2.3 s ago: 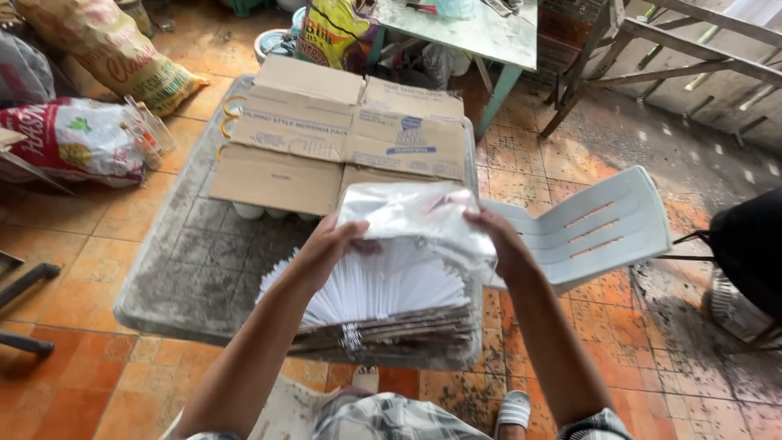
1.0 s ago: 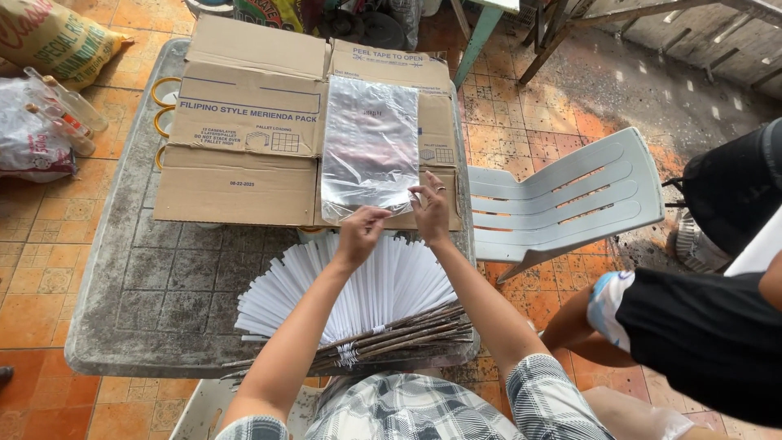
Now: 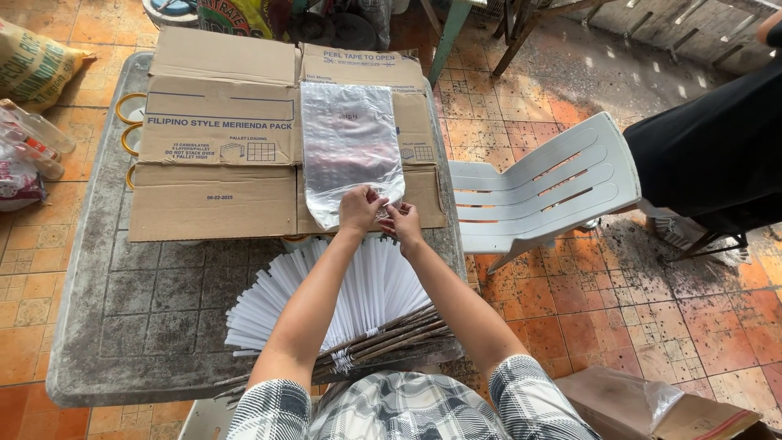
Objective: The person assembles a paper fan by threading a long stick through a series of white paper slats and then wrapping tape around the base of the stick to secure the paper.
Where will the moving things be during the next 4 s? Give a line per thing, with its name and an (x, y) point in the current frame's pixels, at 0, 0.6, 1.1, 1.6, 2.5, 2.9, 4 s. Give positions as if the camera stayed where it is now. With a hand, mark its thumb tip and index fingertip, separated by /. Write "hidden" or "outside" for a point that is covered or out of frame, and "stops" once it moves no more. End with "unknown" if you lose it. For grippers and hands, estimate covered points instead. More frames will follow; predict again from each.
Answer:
single clear plastic bag: (353, 161) (352, 169) (352, 213) (438, 303) (418, 313) (328, 283) (351, 148)
left hand: (386, 201)/(376, 202) (377, 209)/(379, 211) (398, 258)/(393, 250) (466, 312)/(463, 306) (409, 318)/(412, 313) (315, 267)/(308, 276) (389, 187)/(388, 174)
right hand: (387, 205)/(399, 203) (385, 214)/(387, 216) (374, 268)/(381, 249) (443, 325)/(454, 318) (413, 307)/(416, 303) (349, 215)/(346, 206) (385, 206)/(377, 190)

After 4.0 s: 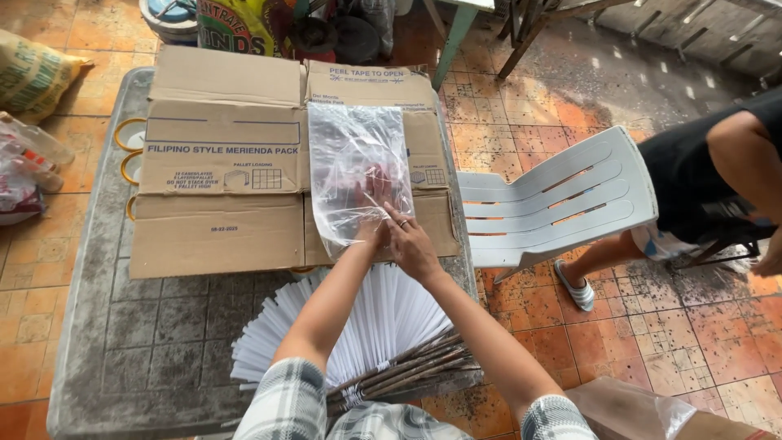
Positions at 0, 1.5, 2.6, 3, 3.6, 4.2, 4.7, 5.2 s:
single clear plastic bag: (358, 177) (333, 147) stops
long dark stick with white slats: hidden (322, 343) (314, 278) (300, 236) (344, 248) (328, 326) (328, 341) (305, 339)
wooden stick with white slats: hidden (327, 335) (326, 263) (384, 229) (440, 236) (475, 185) (446, 217) (411, 241)
left hand: (396, 212)/(395, 198) (289, 351)/(283, 347) (329, 360)/(331, 358) (302, 327)/(301, 322) (394, 268)/(404, 260) (315, 374)/(303, 374) (315, 382)/(291, 398) (300, 373)/(274, 397)
right hand: (392, 236)/(385, 219) (368, 337)/(382, 322) (373, 285)/(381, 281) (431, 257)/(432, 243) (495, 269)/(490, 246) (551, 194)/(561, 187) (526, 209)/(525, 207) (484, 229)/(485, 224)

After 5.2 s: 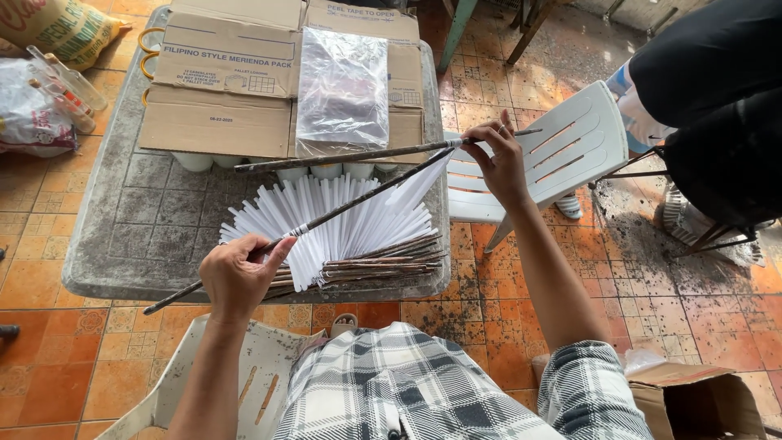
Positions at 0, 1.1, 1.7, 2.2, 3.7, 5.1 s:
long dark stick with white slats: (301, 230) (273, 208) (302, 204) (312, 199) (276, 210) (262, 276)
wooden stick with white slats: (397, 152) (390, 158) (339, 150) (378, 211) hidden hidden
wooden stick with white slats: hidden hidden hidden hidden (342, 273) (397, 132)
left hand: (293, 240)/(270, 259) (266, 214)/(236, 234) (293, 214)/(269, 238) (298, 222)/(298, 253) (264, 217)/(249, 252) (246, 299)/(226, 322)
right hand: (460, 144)/(461, 137) (447, 144)/(445, 135) (417, 158)/(423, 152) (425, 218)/(429, 211) (357, 252)/(356, 244) (489, 111)/(495, 103)

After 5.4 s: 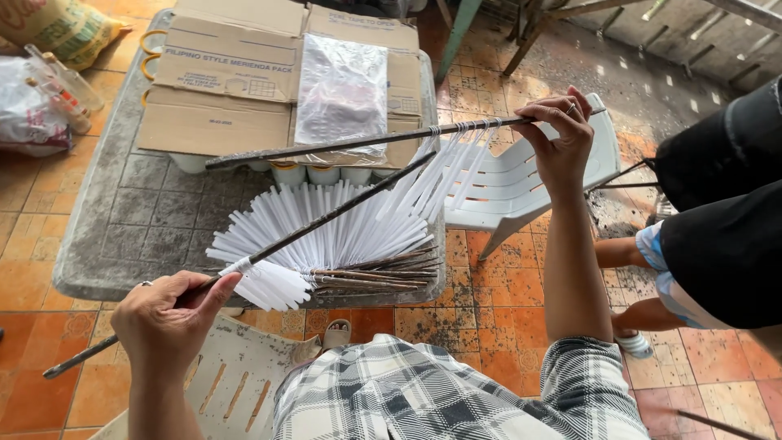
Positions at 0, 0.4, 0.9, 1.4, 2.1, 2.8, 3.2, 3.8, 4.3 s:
long dark stick with white slats: (250, 260) (262, 252) (258, 256) (339, 240) (339, 256) (325, 229) (297, 224) (250, 212) (245, 226)
wooden stick with white slats: (409, 136) (432, 154) (408, 199) (323, 227) (415, 226) (477, 198) hidden hidden hidden
left hand: (234, 278)/(210, 294) (248, 266)/(223, 280) (274, 262)/(238, 273) (319, 260)/(310, 276) (319, 275)/(313, 297) (295, 250)/(286, 269) (267, 247)/(261, 268) (223, 243)/(219, 265) (220, 251)/(224, 277)
right hand: (511, 120)/(519, 115) (532, 142)/(540, 135) (498, 167)/(502, 155) (418, 198)/(416, 196) (458, 212)/(459, 207) (469, 225)/(470, 226) (424, 189)/(425, 185) (353, 242)/(354, 241) (305, 292)/(310, 276)

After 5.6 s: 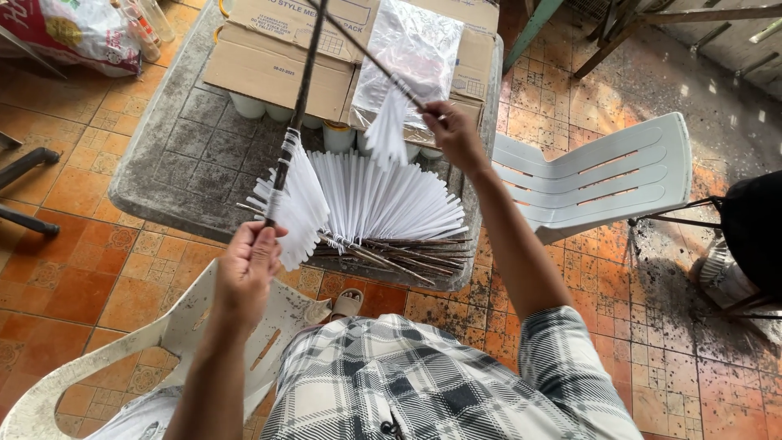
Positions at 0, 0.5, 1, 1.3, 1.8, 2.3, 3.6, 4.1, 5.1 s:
long dark stick with white slats: (291, 141) (352, 147) (438, 141) (459, 143) (455, 151) (460, 152) (461, 153) (462, 153) (450, 154)
brown stick with white slats: (403, 90) (509, 108) (501, 170) (476, 194) (467, 195) (471, 189) (467, 196) (468, 203) (471, 206)
left hand: (268, 236)/(287, 244) (360, 202)/(362, 199) (464, 207)/(437, 177) (474, 220)/(451, 190) (470, 216)/(453, 187) (468, 219)/(451, 189) (473, 221)/(458, 188) (473, 221)/(458, 188) (464, 216)/(449, 191)
right hand: (426, 118)/(420, 113) (532, 145)/(528, 140) (518, 202)/(511, 181) (487, 213)/(483, 203) (484, 215)/(480, 207) (496, 210)/(491, 204) (488, 216)/(484, 207) (488, 222)/(485, 213) (492, 220)/(490, 212)

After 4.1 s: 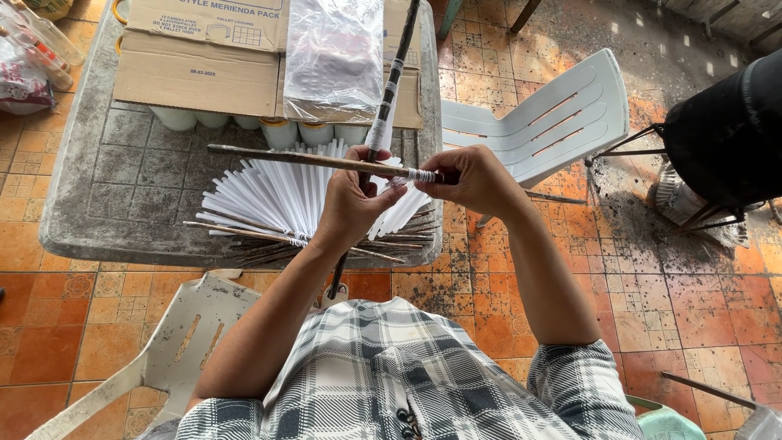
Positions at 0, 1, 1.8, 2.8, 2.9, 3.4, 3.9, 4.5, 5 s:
long dark stick with white slats: (381, 122) (369, 125) (388, 130) (368, 178) (363, 195) (348, 242) (349, 243) (349, 239) (350, 226)
brown stick with white slats: (401, 172) (404, 175) (402, 153) (488, 164) (499, 159) (522, 151) (512, 157) (498, 163) (442, 157)
left hand: (407, 189)/(386, 159) (398, 186)/(378, 164) (395, 191)/(383, 172) (354, 216)/(357, 223) (346, 225)/(347, 236) (333, 258)/(326, 276) (329, 259)/(322, 275) (335, 253)/(325, 268) (329, 247)/(323, 265)
right hand: (424, 188)/(420, 179) (427, 185)/(424, 177) (441, 157)/(441, 154) (515, 121)/(515, 127) (530, 117)/(530, 122) (547, 119)/(545, 125) (536, 120)/(533, 122) (519, 124)/(517, 123) (468, 151)/(464, 143)

